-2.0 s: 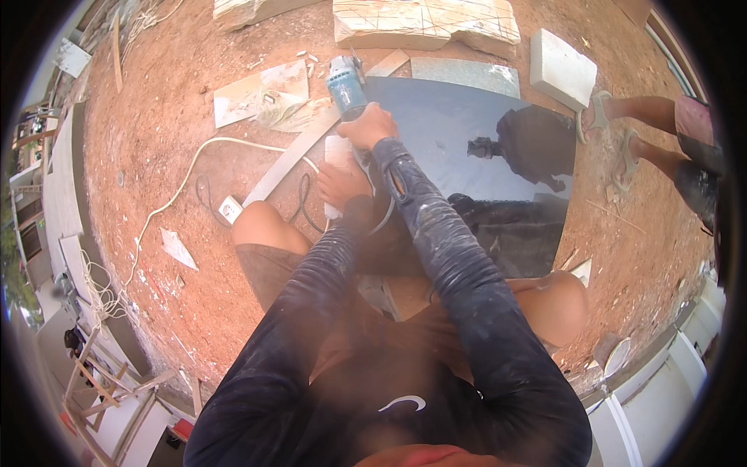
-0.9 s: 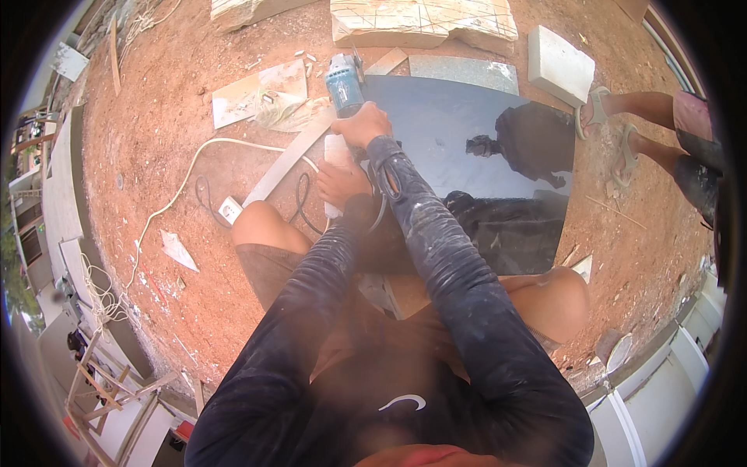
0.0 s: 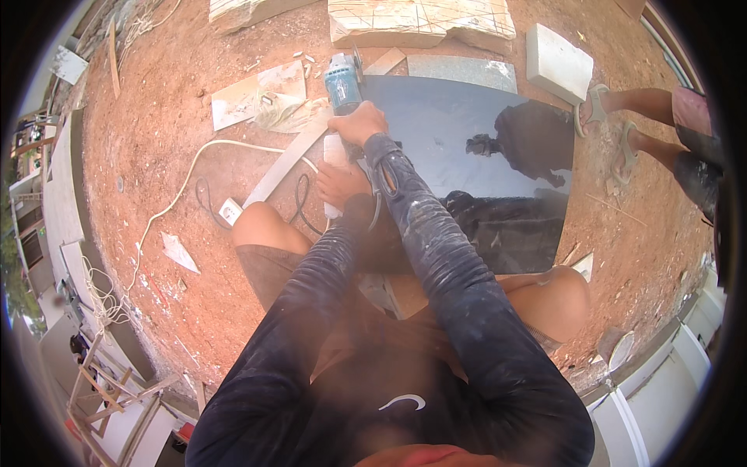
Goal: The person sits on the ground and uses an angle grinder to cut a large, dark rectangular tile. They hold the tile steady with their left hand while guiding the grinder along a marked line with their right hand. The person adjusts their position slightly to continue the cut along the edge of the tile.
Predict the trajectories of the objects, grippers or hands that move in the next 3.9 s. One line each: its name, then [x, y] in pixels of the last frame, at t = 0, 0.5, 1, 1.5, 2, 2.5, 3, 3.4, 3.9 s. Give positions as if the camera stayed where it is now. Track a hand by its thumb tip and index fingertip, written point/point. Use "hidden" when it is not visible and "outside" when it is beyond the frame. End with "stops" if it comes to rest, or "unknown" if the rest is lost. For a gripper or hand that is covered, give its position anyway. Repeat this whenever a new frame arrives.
blue angle grinder: [343, 86] [343, 86] [342, 86] [338, 87] [346, 111] [352, 108] [354, 108] [357, 107] [361, 105]
right hand: [334, 127]/[356, 118] [331, 124]/[355, 119] [330, 126]/[354, 118] [359, 127]/[374, 105] [388, 136]/[389, 109] [393, 129]/[394, 103] [396, 129]/[392, 98] unknown

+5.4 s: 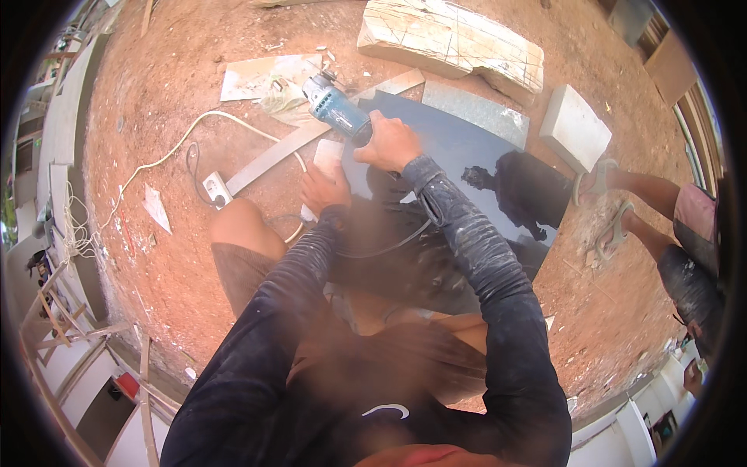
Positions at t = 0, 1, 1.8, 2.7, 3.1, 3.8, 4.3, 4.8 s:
blue angle grinder: [340, 111] [351, 115] stops
right hand: [360, 153]/[376, 126] [375, 152]/[388, 126] [372, 152]/[388, 129] [371, 153]/[388, 131] [371, 153]/[388, 131] [373, 154]/[390, 129] stops

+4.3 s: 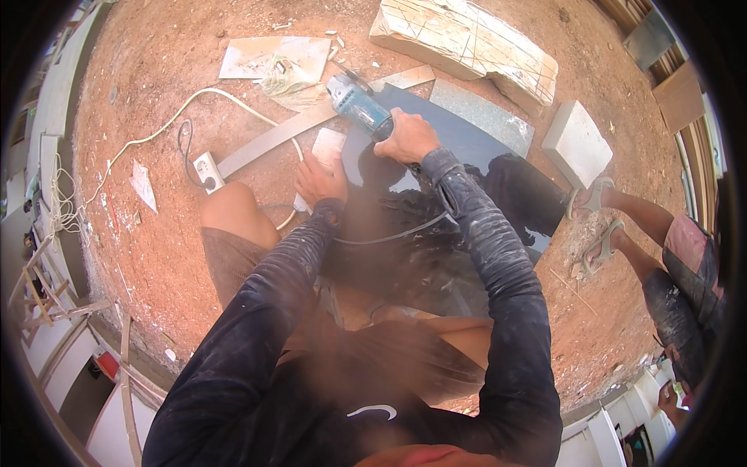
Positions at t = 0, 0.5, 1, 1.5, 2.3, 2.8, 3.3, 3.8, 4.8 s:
blue angle grinder: [361, 107] [361, 107] [363, 108] [364, 107] [369, 108] [366, 107] [368, 107] [367, 103] [366, 93]
right hand: [381, 148]/[397, 123] [382, 149]/[398, 120] [383, 149]/[399, 120] [384, 148]/[399, 124] [387, 148]/[402, 123] [386, 149]/[401, 124] [389, 149]/[403, 123] [385, 146]/[401, 122] [365, 137]/[391, 120]

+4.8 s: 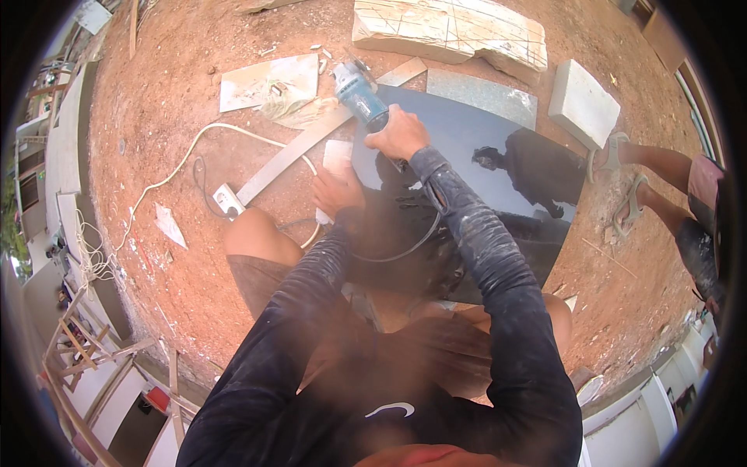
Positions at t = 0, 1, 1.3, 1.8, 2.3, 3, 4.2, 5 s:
right hand: [371, 141]/[392, 119] [371, 141]/[393, 120] [367, 140]/[391, 121] [363, 140]/[388, 122] [356, 140]/[384, 125] [358, 140]/[386, 123] [350, 138]/[379, 124] [347, 138]/[376, 129]

